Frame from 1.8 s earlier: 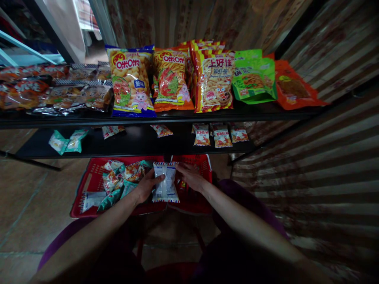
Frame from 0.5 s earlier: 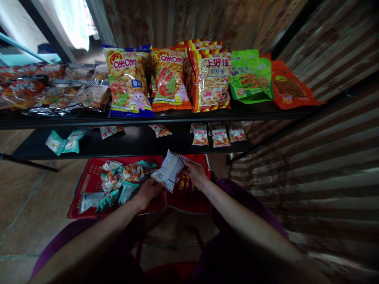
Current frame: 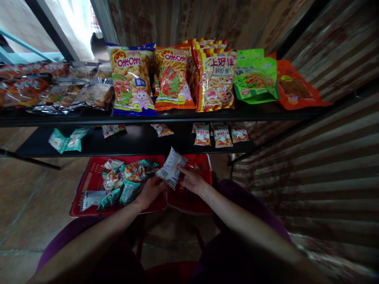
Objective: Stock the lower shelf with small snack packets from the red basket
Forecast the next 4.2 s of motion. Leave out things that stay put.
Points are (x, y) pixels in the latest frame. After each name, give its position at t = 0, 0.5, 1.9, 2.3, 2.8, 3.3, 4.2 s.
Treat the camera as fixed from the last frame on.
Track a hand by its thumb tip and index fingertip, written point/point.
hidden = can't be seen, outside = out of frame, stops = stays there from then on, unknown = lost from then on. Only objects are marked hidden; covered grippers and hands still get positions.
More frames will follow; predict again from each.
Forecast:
small white and orange snack packet with striped edges: (172, 167) (173, 167) (168, 164) (163, 168) (162, 170) (160, 172) (173, 152)
right hand: (177, 166)/(176, 164) (179, 164)/(177, 164) (173, 175)/(173, 170) (170, 178)/(170, 171) (170, 178)/(170, 175) (168, 179)/(168, 177) (177, 161)/(181, 160)

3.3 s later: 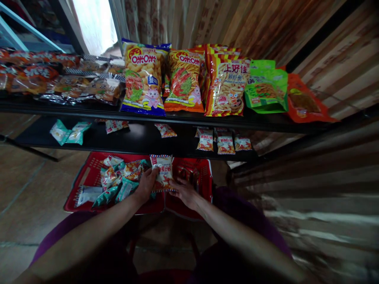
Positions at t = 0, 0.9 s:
small white and orange snack packet with striped edges: (162, 173) (177, 154)
left hand: (159, 166)/(162, 171) (175, 155)/(175, 155)
right hand: (170, 181)/(170, 178) (180, 163)/(184, 163)

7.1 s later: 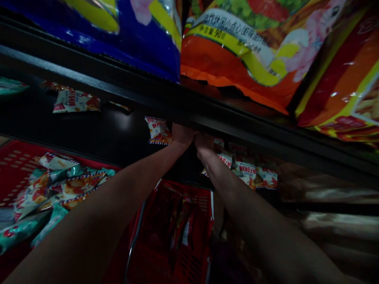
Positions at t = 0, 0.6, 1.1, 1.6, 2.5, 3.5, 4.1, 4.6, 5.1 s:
small white and orange snack packet with striped edges: (159, 131) (161, 134) (161, 145) (140, 196) (137, 197) (156, 210) (154, 201) (157, 203) (162, 199)

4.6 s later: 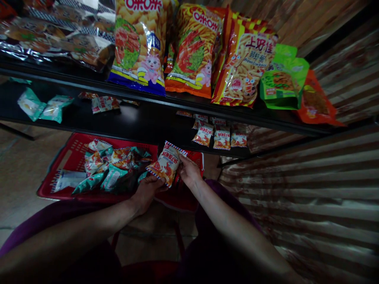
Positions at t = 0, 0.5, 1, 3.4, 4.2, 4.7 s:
small white and orange snack packet with striped edges: (168, 164) (170, 162) (171, 162) (153, 158) (152, 164) (151, 167)
left hand: (168, 178)/(164, 180) (161, 167)/(160, 168) (163, 171)/(160, 170) unknown
right hand: (178, 154)/(181, 155) (180, 154)/(183, 156) (181, 152)/(182, 154) (164, 167)/(165, 162) (162, 175)/(160, 167) (163, 178)/(160, 170)

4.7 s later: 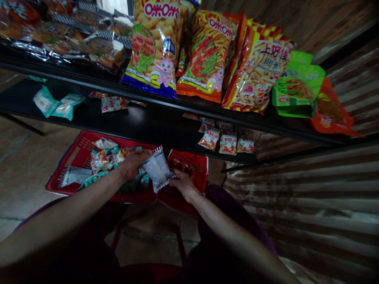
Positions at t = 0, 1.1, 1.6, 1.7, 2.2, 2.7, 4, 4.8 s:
small white and orange snack packet with striped edges: (158, 169) (158, 164) (156, 162) (155, 164) (163, 156) (162, 162) (157, 169) (168, 168)
left hand: (155, 153)/(153, 153) (148, 152)/(147, 150) unknown
right hand: (169, 180)/(165, 172) (169, 173)/(171, 169) (171, 176)/(163, 171) (167, 180)/(161, 178) (175, 169)/(175, 168) (175, 168)/(177, 168) (170, 171)/(168, 165) (173, 167)/(172, 163)

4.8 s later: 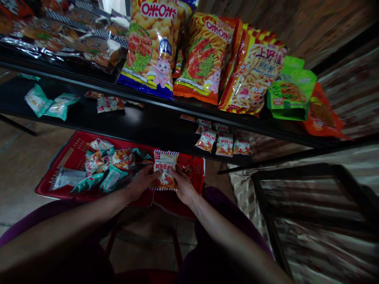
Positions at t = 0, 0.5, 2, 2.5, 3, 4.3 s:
small white and orange snack packet with striped edges: (165, 170) (171, 164) (194, 126) (192, 127) (191, 127) (188, 130)
left hand: (165, 170)/(163, 169) (171, 165)/(168, 163) unknown
right hand: (170, 169)/(169, 165) (175, 169)/(175, 166) (197, 132)/(197, 124) (195, 131)/(194, 123) (194, 133)/(192, 125) (191, 121)/(191, 118)

